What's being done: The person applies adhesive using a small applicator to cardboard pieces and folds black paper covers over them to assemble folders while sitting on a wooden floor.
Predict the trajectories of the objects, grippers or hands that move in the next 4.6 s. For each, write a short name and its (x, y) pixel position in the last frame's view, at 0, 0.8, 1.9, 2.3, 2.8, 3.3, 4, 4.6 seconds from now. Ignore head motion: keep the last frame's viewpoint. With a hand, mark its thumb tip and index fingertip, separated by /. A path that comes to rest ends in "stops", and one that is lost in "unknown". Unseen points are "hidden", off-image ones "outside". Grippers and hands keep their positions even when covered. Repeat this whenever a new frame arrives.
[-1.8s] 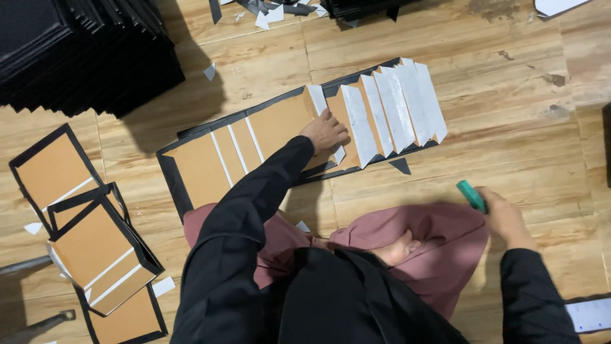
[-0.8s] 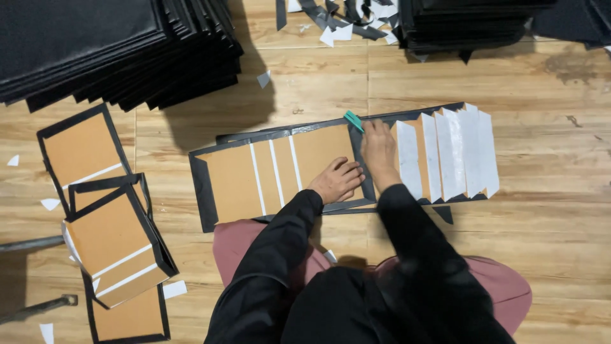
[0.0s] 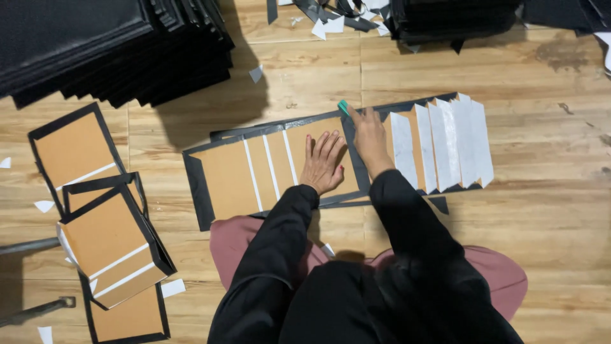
small green applicator: (345, 108) (410, 211) (403, 148) (374, 138) (386, 195) (368, 144) (330, 193) (296, 189)
black-edged cardboard folder cover: (273, 169) (273, 169) (273, 169) (273, 169) (273, 169) (273, 169) (273, 169) (220, 180)
black-edged cardboard folder cover: (399, 151) (399, 151) (335, 155) (338, 159) stops
left hand: (341, 167)/(345, 139) (351, 174)/(351, 163) (368, 190)/(387, 172) (370, 185)/(370, 173) (368, 184)/(363, 176) (368, 183)/(381, 162) (181, 191)/(160, 190) (181, 212)/(182, 217)
right hand: (358, 126)/(351, 113) (402, 212)/(402, 205) (406, 157)/(408, 148) (380, 146)/(380, 136) (383, 198)/(391, 189) (376, 159)/(373, 148) (330, 191)/(330, 194) (290, 194)/(308, 179)

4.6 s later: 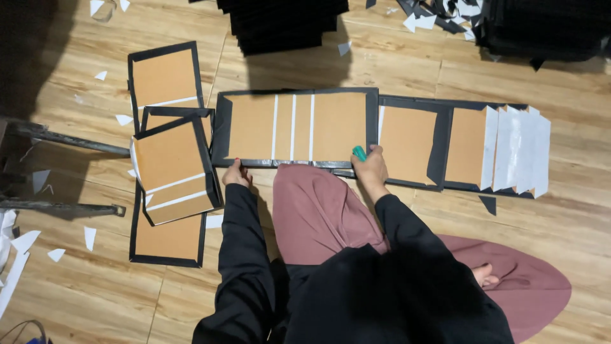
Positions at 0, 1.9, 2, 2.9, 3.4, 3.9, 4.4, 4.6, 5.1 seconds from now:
small green applicator: (360, 154) hidden outside (449, 150) (445, 168) (603, 209) (462, 212) (461, 210) (474, 196)
black-edged cardboard folder cover: (295, 128) hidden (422, 68) (355, 137) (343, 133) (206, 143) (217, 142) stops
black-edged cardboard folder cover: (409, 143) (409, 143) (409, 143) (346, 177) (337, 176) (205, 181) hidden hidden hidden
left hand: (239, 157)/(235, 163) (330, 113)/(364, 127) (317, 102)/(325, 100) (278, 143)/(265, 144) (272, 129)/(259, 121) (140, 163)/(116, 153) (412, 173)/(422, 149) (405, 179)/(413, 155) (456, 161)/(468, 157)

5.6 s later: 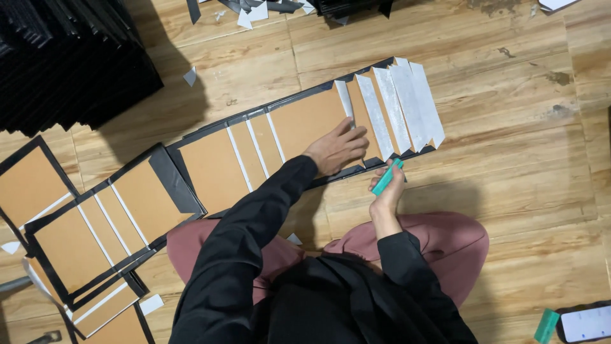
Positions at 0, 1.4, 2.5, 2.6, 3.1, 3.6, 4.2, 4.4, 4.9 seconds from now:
small green applicator: (387, 178) (342, 117) (332, 78) (333, 95) (349, 199) (383, 190) (381, 186) (385, 184) (389, 180)
black-edged cardboard folder cover: (261, 153) (258, 155) (258, 155) (258, 155) (260, 159) (216, 167) stops
black-edged cardboard folder cover: (370, 117) (370, 117) (370, 117) (370, 117) (370, 117) (370, 117) (294, 129) stops
left hand: (352, 159)/(361, 151) (335, 157)/(338, 151) (334, 151)/(342, 131) (332, 149)/(340, 128) (347, 156)/(355, 149) (294, 156)/(292, 165) (355, 136)/(364, 132) (337, 154)/(346, 143) (328, 160)/(340, 136)
right hand: (397, 166)/(389, 162) (341, 122)/(347, 119) (334, 88)/(333, 72) (338, 102)/(338, 92) (350, 206)/(357, 186) (381, 188)/(383, 179) (378, 174)/(377, 167) (395, 172)/(383, 164) (398, 172)/(390, 161)

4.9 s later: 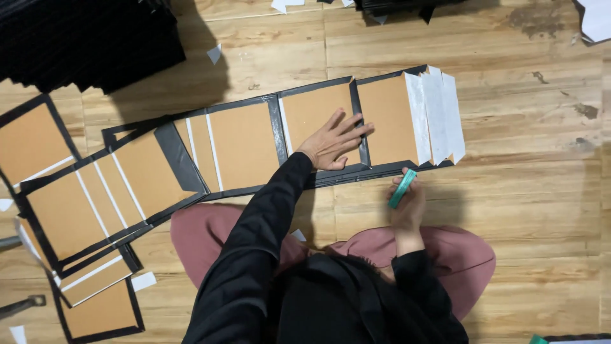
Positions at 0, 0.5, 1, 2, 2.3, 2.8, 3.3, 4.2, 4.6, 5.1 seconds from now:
small green applicator: (402, 188) (401, 186) (401, 188) (361, 128) (357, 176) (349, 114) (407, 190) (423, 173) (408, 147) (381, 105)
black-edged cardboard folder cover: (315, 122) (317, 115) (317, 124) (312, 118) (312, 118) (312, 118) (314, 127) (223, 138) stops
black-edged cardboard folder cover: (390, 120) (390, 120) (390, 120) (390, 120) (390, 120) (390, 120) (390, 120) (349, 120) (339, 122) (335, 119)
left hand: (347, 159)/(362, 137) (348, 156)/(396, 140) (350, 159)/(375, 137) (348, 144)/(353, 136) (344, 137)/(354, 122) (340, 132)/(351, 114) (355, 144)/(363, 139) (415, 150)/(424, 147) (378, 163)/(393, 146) (372, 156)/(375, 147)
right hand: (413, 181)/(406, 169) (410, 180)/(403, 168) (411, 181)/(402, 169) (363, 135)/(366, 126) (359, 187)/(363, 176) (351, 123)/(355, 117) (410, 185)/(413, 177) (414, 173)/(423, 161) (404, 151)/(414, 136) (380, 115)/(385, 105)

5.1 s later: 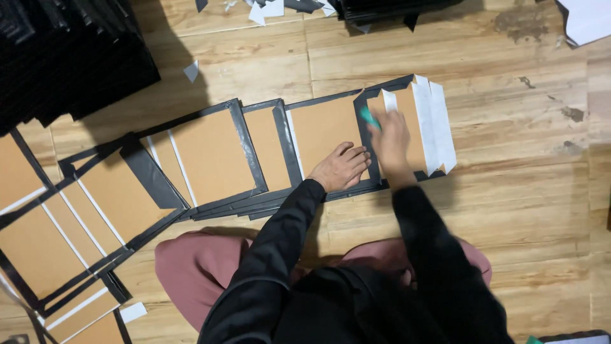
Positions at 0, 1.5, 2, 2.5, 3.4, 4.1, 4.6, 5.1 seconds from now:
small green applicator: (369, 118) (419, 200) (398, 188) (418, 183) (389, 165) (432, 206) (437, 177) (440, 173)
black-edged cardboard folder cover: (323, 136) (324, 141) (319, 141) (319, 141) (319, 141) (324, 157) (309, 144) (305, 147)
black-edged cardboard folder cover: (384, 103) (384, 103) (381, 128) (376, 130) (375, 129) (376, 139) (336, 129) hidden
black-edged cardboard folder cover: (412, 126) (412, 126) (412, 126) (412, 126) (412, 126) (412, 126) (412, 126) (378, 129)
left hand: (363, 173)/(366, 163) (374, 173)/(383, 157) (365, 162)/(426, 161) (376, 179)/(398, 158) (372, 168)/(376, 159) (372, 210)/(390, 193) (349, 189)/(358, 173) (424, 156)/(433, 153)
right hand: (369, 128)/(373, 117) (422, 194)/(422, 179) (389, 192)/(397, 174) (418, 185)/(424, 171) (390, 174)/(392, 162) (435, 205)/(439, 195) (423, 175)/(438, 168) (432, 173)/(435, 169)

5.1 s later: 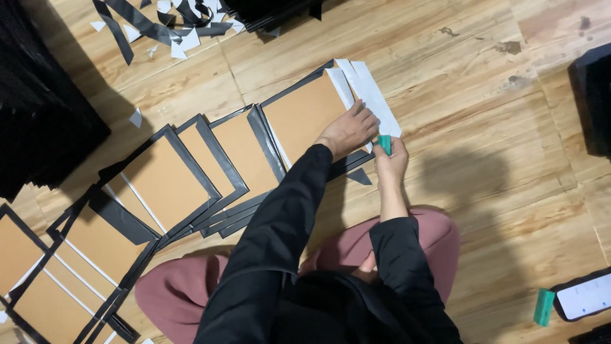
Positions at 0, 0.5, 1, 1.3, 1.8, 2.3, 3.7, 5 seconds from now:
small green applicator: (385, 144) (383, 148) (336, 87) (321, 89) (326, 86) (350, 167) (392, 155) (377, 151)
black-edged cardboard folder cover: (305, 119) (296, 128) (299, 127) (299, 127) (299, 127) (299, 127) (262, 144) (240, 161)
black-edged cardboard folder cover: hidden (337, 115) (337, 115) (337, 115) (337, 115) (337, 115) (337, 115) (302, 123)
left hand: (364, 132)/(371, 127) (341, 158)/(356, 132) (334, 155)/(343, 138) (331, 155)/(340, 140) (330, 154)/(332, 147) (330, 153)/(338, 133) (306, 169)/(304, 156) (357, 157)/(365, 138)
right hand: (377, 147)/(379, 141) (387, 142)/(384, 135) (334, 92)/(340, 74) (333, 100)/(327, 94) (333, 96)/(327, 84) (359, 174)/(352, 164) (381, 160)/(399, 139) (369, 160)/(371, 145)

